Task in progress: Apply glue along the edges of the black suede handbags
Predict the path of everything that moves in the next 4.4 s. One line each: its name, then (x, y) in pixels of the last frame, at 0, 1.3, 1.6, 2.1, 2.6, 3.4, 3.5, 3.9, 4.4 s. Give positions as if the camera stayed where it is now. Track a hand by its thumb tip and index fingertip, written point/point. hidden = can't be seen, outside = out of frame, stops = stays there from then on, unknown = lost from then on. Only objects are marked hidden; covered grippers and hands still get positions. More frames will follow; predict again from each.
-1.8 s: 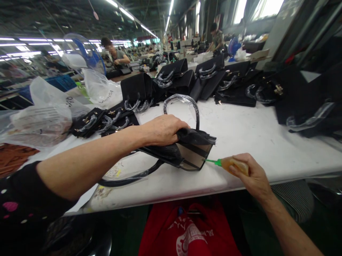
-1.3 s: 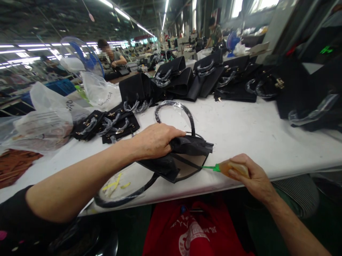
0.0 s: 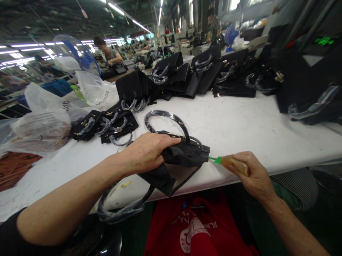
black suede handbag: (168, 162) (169, 167) stops
glue bottle with green nozzle: (233, 164) (229, 173) (229, 170) (233, 172) (231, 173) (234, 172) (236, 171) (232, 172) (232, 185)
left hand: (163, 151)/(181, 141) (163, 159)/(179, 148) (163, 159)/(178, 149) (162, 160)/(177, 150) (163, 160)/(179, 149) stops
right hand: (230, 168)/(230, 159) (227, 173)/(227, 164) (228, 171)/(228, 163) (230, 173)/(232, 164) (227, 174)/(228, 165) (231, 173)/(233, 165) (232, 171)/(234, 164) (230, 173)/(231, 165) (229, 184)/(228, 174)

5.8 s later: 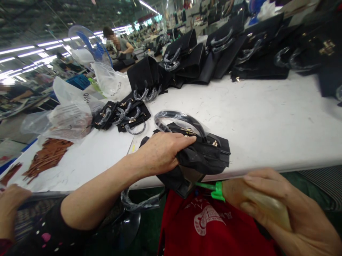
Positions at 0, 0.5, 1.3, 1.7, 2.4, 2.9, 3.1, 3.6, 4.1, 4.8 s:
black suede handbag: (184, 159) (184, 159) (184, 159) (184, 159) (185, 158) (169, 137) (170, 113) (186, 126) (188, 119) (168, 112)
glue bottle with green nozzle: (248, 199) (250, 207) (252, 188) (254, 193) (249, 204) (294, 149) (308, 133) (277, 82) (227, 106) (205, 108)
left hand: (179, 152)/(195, 140) (179, 151)/(195, 139) (180, 151)/(196, 139) (181, 151)/(196, 139) (180, 151)/(197, 140) (174, 121)/(184, 123) (181, 143)/(172, 141) (177, 164)/(169, 162) (180, 152)/(178, 151) (204, 135)/(198, 106)
right hand: (247, 204)/(244, 185) (246, 207)/(243, 188) (249, 192)/(247, 177) (251, 199)/(251, 185) (246, 206)/(246, 189) unknown

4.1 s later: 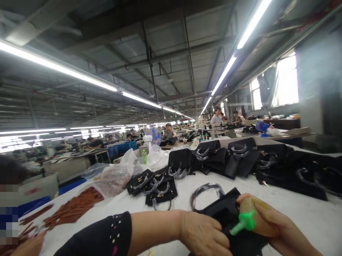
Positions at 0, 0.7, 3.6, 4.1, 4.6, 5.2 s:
black suede handbag: (224, 217) (207, 204) hidden (202, 253) outside outside
glue bottle with green nozzle: (256, 218) (238, 211) hidden hidden outside outside
left hand: outside (241, 243)/(231, 206) unknown
right hand: (255, 205)/(241, 202) (242, 198)/(237, 195) unknown

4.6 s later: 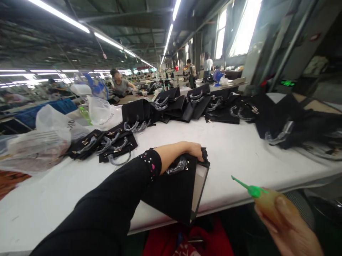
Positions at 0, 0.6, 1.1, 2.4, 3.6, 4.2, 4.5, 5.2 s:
glue bottle with green nozzle: (270, 203) (238, 180) (235, 177) (236, 180) (234, 195) (233, 200) (233, 209) (232, 221)
left hand: (203, 163)/(200, 160) (201, 167)/(202, 161) (202, 167)/(202, 164) stops
right hand: (274, 199)/(270, 195) (235, 180)/(239, 173) (234, 178)/(237, 172) (233, 178)/(237, 173) (231, 192)/(232, 184) (231, 197)/(231, 189) (231, 206)/(231, 197) (231, 223)/(230, 211)

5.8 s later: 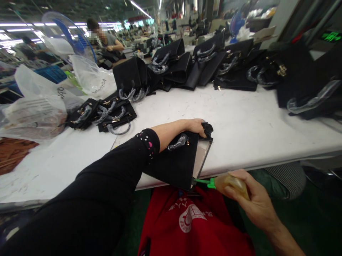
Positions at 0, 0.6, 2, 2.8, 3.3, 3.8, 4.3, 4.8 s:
black suede handbag: (178, 158) (174, 144) (177, 147) (176, 148) (174, 149) (173, 150) (176, 154) (176, 159)
glue bottle with green nozzle: (230, 186) (232, 172) (235, 154) (234, 164) (233, 168) (235, 163) (236, 167) (234, 171)
left hand: (205, 138)/(207, 136) (201, 115)/(200, 113) (204, 131)/(203, 133) (208, 140)/(204, 140) (206, 145)/(203, 144) (201, 149)/(203, 148) (194, 160)/(193, 163) (192, 166)/(188, 170)
right hand: (229, 186)/(230, 177) (229, 173)/(232, 163) (233, 153)/(235, 150) (232, 164)/(234, 157) (231, 166)/(233, 159) (232, 164)/(234, 158) (233, 169)/(235, 162) (232, 169)/(233, 164)

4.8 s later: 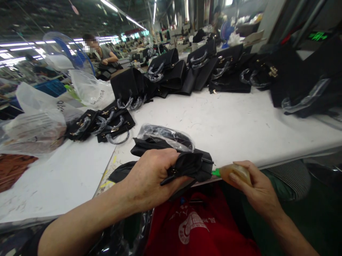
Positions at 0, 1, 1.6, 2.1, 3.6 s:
glue bottle with green nozzle: (234, 175) (235, 177) (243, 178) (235, 182) (241, 185)
left hand: (190, 174)/(186, 179) (187, 177)/(185, 179) (187, 179)/(186, 180) (189, 179)/(189, 176) (189, 181)/(191, 175)
right hand: (232, 174)/(233, 167) (233, 175)/(234, 169) (238, 174)/(240, 169) (234, 180)/(234, 171) (235, 181)/(234, 173)

